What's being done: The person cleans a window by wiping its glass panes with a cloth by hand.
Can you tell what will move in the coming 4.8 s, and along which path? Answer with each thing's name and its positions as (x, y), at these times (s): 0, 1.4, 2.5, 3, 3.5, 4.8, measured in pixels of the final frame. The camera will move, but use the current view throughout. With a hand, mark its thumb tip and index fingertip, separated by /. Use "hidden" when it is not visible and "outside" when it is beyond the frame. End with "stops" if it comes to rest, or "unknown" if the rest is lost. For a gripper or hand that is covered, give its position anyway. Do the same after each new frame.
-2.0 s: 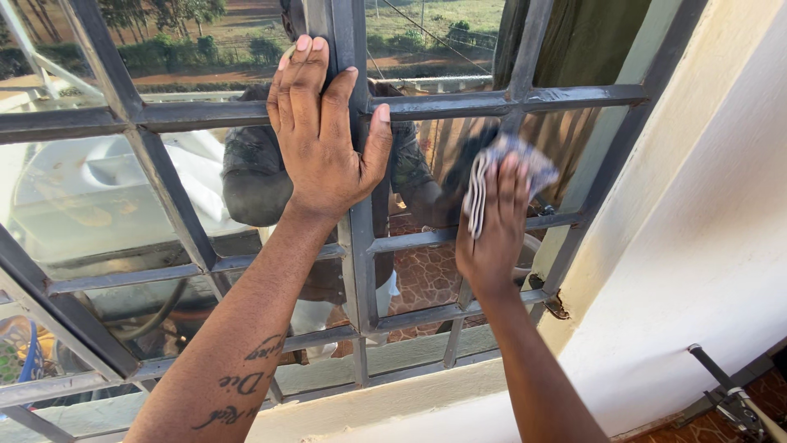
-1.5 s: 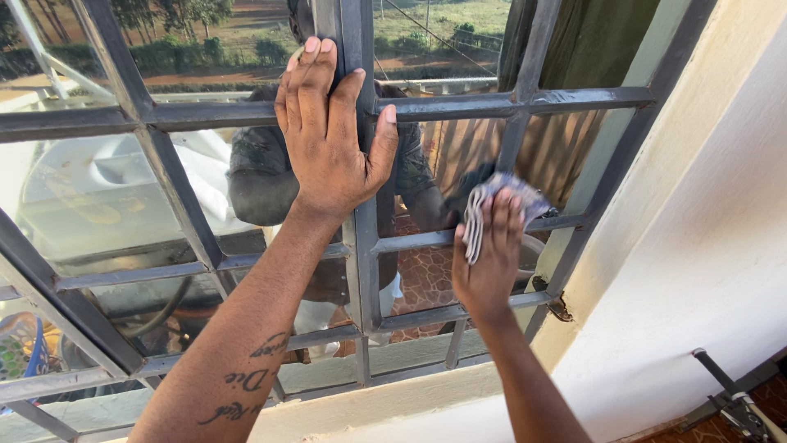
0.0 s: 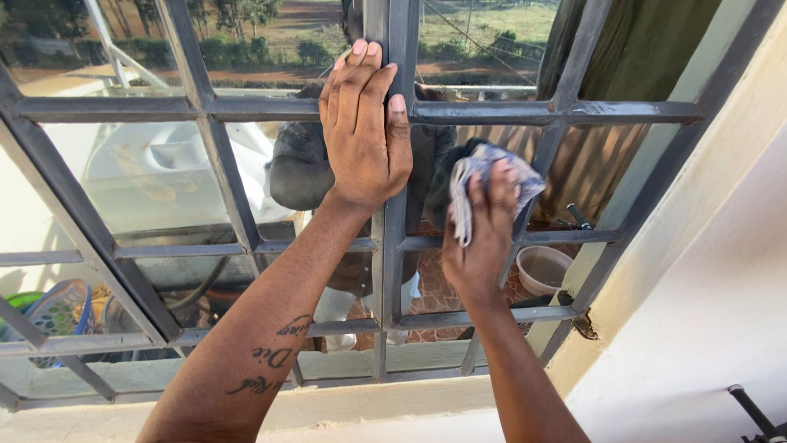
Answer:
folded blue and beige patterned cloth: (491, 187) (449, 231) (429, 219) (471, 248) (430, 251) (518, 202)
left hand: (394, 97)/(389, 67) (388, 110)/(401, 82) (391, 113)/(398, 87) (394, 111)/(397, 84) (403, 118)/(399, 86) (404, 119)/(395, 86)
right hand: (450, 208)/(461, 170) (430, 253)/(431, 211) (406, 260)/(414, 216) (439, 278)/(456, 239) (414, 277)/(426, 240) (480, 218)/(517, 184)

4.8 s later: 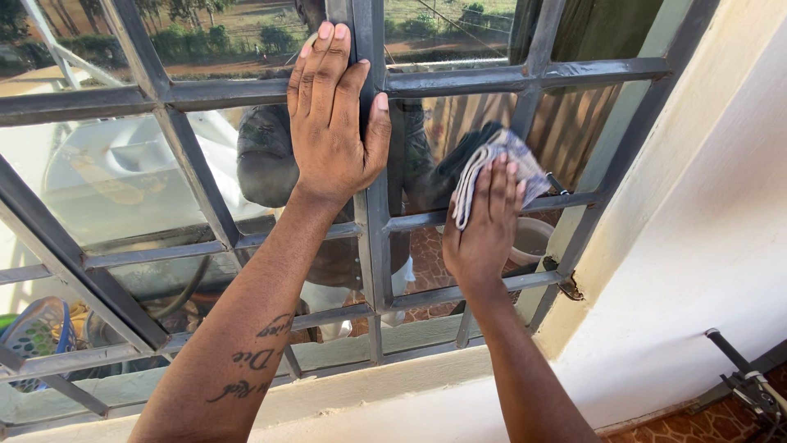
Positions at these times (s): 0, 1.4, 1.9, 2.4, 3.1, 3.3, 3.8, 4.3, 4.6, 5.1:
folded blue and beige patterned cloth: (498, 174) (413, 221) (403, 216) (405, 189) (414, 41) (409, 33) outside outside outside (515, 4)
left hand: (378, 97)/(365, 63) (359, 95)/(362, 65) (351, 99)/(366, 66) (336, 102)/(350, 69) (327, 114)/(316, 60) (328, 114)/(316, 57) (344, 117)/(319, 56) (344, 122)/(320, 63) (342, 116)/(317, 59) (340, 117)/(315, 59)
right hand: (462, 192)/(496, 155) (388, 256)/(400, 211) (377, 251)/(390, 203) (381, 229)/(392, 179) (370, 84)/(403, 23) (361, 73)/(401, 12) (357, 36)/outside (375, 27)/outside (456, 3)/outside (446, 30)/outside

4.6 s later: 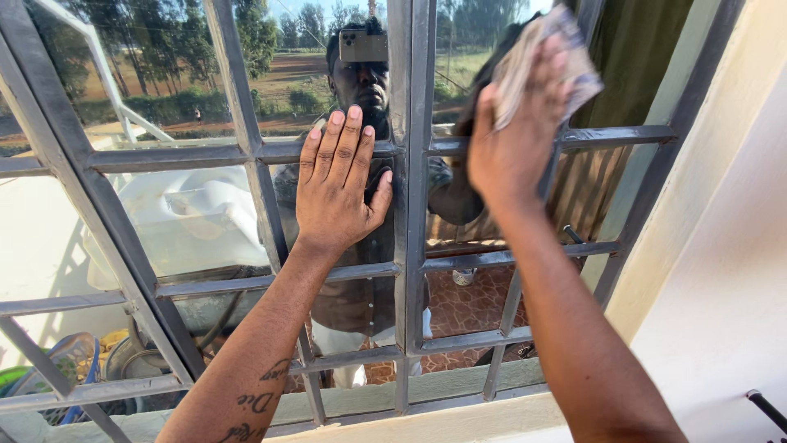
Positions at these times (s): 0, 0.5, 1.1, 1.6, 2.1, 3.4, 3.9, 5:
folded blue and beige patterned cloth: (545, 69) (535, 87) (597, 22) (636, 13) (652, 12) (691, 29) (630, 84) (510, 233)
right hand: (486, 86)/(528, 41) (476, 105)/(523, 60) (560, 36)/outside (606, 22)/outside (612, 22)/outside (641, 38)/outside (593, 109)/(633, 70) (475, 256)/(492, 221)

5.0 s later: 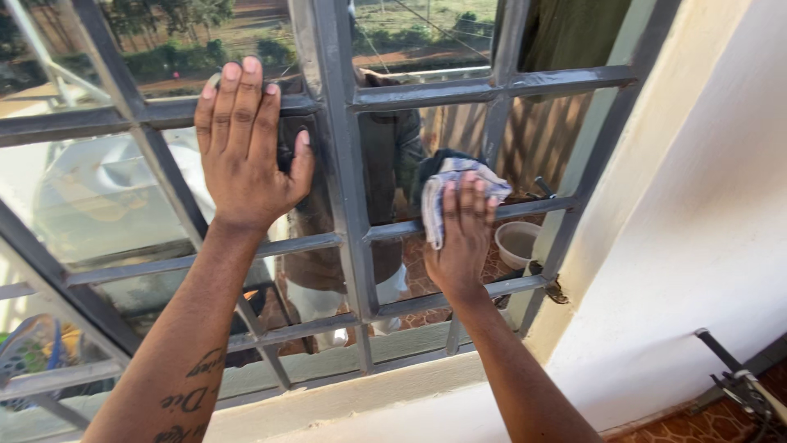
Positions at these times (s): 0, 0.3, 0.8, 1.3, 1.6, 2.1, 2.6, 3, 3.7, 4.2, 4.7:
folded blue and beige patterned cloth: (461, 194) (526, 131) (569, 128) (512, 177) (514, 169) (549, 192) (551, 198) (510, 231) (416, 272) (426, 268) (463, 183)
right hand: (426, 221)/(442, 183) (503, 152)/(534, 117) (537, 148)/(589, 113) (478, 203)/(513, 171) (481, 191)/(525, 154) (520, 201)/(557, 182) (525, 213)/(553, 187) (485, 243)/(516, 218) (391, 291)/(414, 260) (412, 291)/(418, 257) (436, 205)/(466, 176)

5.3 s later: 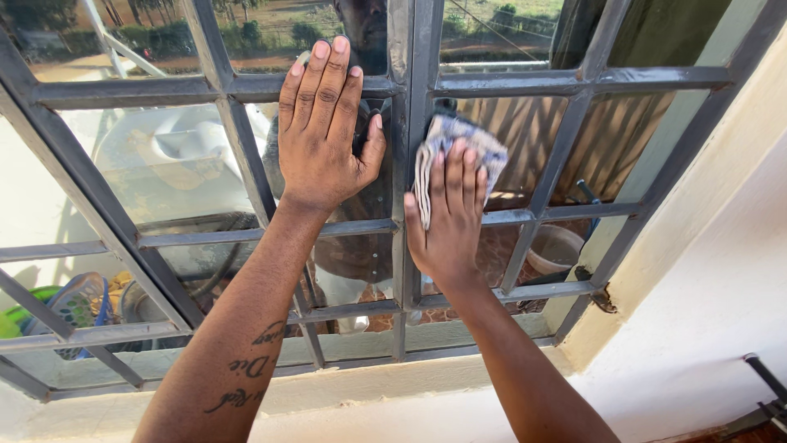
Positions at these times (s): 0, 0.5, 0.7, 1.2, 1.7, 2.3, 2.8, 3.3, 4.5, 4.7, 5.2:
folded blue and beige patterned cloth: (457, 160) (451, 187) (466, 150) (465, 140) (511, 117) (497, 180) (454, 211) (472, 227) (422, 231) (415, 291) (427, 290)
right hand: (414, 202)/(443, 158) (405, 230)/(438, 180) (429, 181)/(456, 141) (440, 175)/(443, 134) (478, 145)/(505, 105) (459, 193)/(487, 159) (427, 232)/(439, 202) (448, 244)/(460, 215) (395, 254)/(411, 226) (392, 307)/(403, 282) (406, 306)/(421, 281)

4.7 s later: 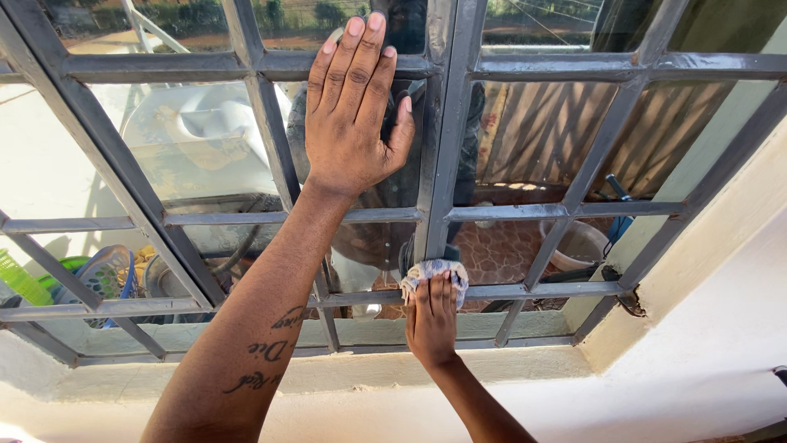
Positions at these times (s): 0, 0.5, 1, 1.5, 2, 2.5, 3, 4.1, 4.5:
folded blue and beige patterned cloth: (434, 283) (447, 283) (466, 265) (475, 256) (489, 283) (487, 314) (474, 356) (463, 372) (470, 375)
left hand: (394, 99)/(390, 47) (391, 100)/(391, 48) (390, 101)/(389, 50) (387, 103)/(383, 55) (384, 105)/(379, 56) (391, 103)/(386, 52) (447, 333)/(440, 319) (452, 355)/(477, 350) (465, 362)/(484, 353)
right hand: (410, 298)/(423, 273) (425, 298)/(441, 273) (444, 282)/(452, 256) (453, 275)/(464, 249) (454, 295)/(480, 275) (483, 314)/(485, 295) (506, 348)/(480, 316) (484, 356)/(496, 333) (492, 364)/(500, 355)

